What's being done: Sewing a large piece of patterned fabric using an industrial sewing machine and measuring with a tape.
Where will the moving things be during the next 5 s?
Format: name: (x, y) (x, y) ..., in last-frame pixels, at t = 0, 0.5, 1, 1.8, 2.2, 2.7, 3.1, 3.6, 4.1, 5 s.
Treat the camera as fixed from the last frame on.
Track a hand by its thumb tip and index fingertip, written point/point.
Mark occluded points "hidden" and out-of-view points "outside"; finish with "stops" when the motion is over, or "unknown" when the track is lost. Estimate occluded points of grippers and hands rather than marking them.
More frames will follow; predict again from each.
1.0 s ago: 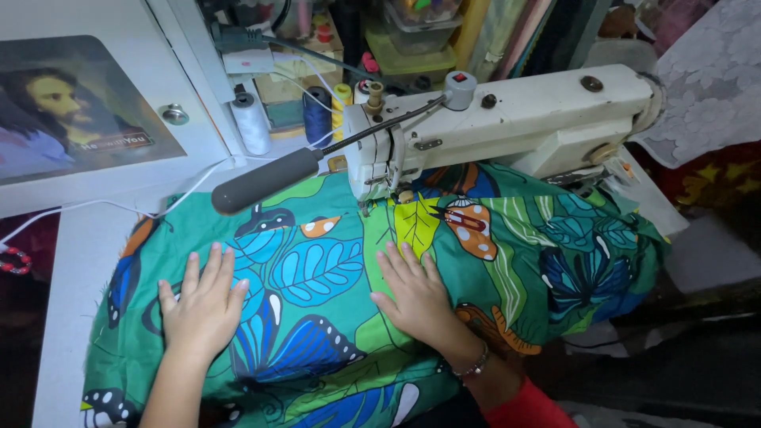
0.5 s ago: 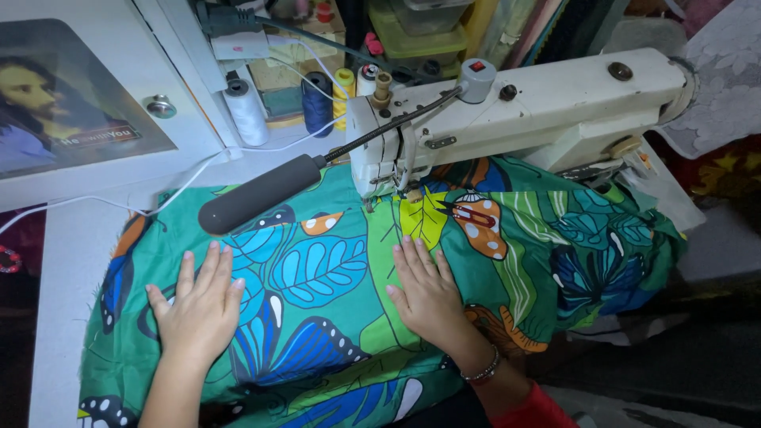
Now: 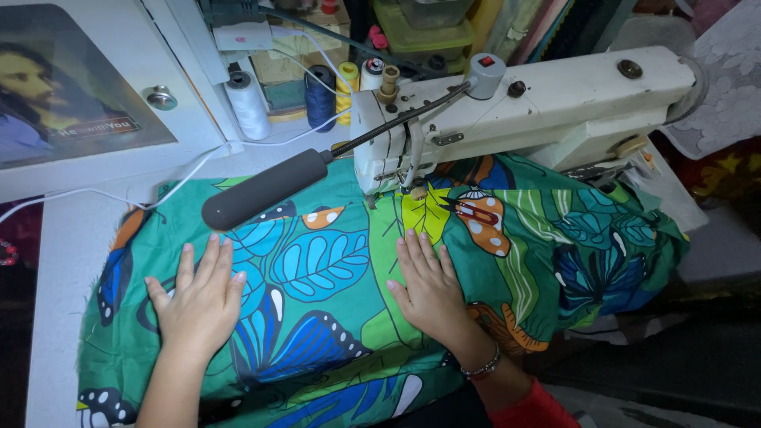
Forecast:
green butterfly-print fabric: (376, 294) (374, 277) (372, 264) (373, 263) (372, 252) (372, 245) (377, 253) (379, 256) stops
left hand: (242, 274)/(229, 242) (235, 247)/(229, 223) (232, 237)/(223, 210) (237, 274)/(226, 244) (236, 251)/(225, 228) (232, 233)/(219, 208) (262, 293)/(244, 256) (263, 307)/(244, 268) (273, 350)/(252, 286) (271, 349)/(252, 282)
right hand: (390, 283)/(399, 241) (383, 257)/(396, 217) (381, 240)/(396, 204) (406, 243)/(415, 209) (401, 218)/(412, 198) (396, 200)/(410, 187) (417, 259)/(423, 223) (422, 299)/(413, 271) (424, 326)/(413, 316) (421, 327)/(413, 312)

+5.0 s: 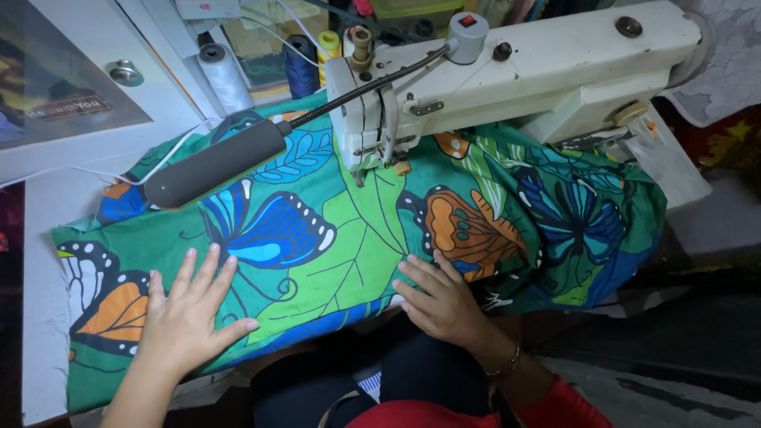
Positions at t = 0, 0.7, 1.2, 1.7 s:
left hand: (255, 325)/(234, 259) (246, 279)/(224, 220) (240, 244)/(223, 197) (234, 232)/(206, 186)
right hand: (404, 300)/(395, 285) (390, 281)/(380, 245) (386, 248)/(375, 214) (385, 237)/(376, 199)

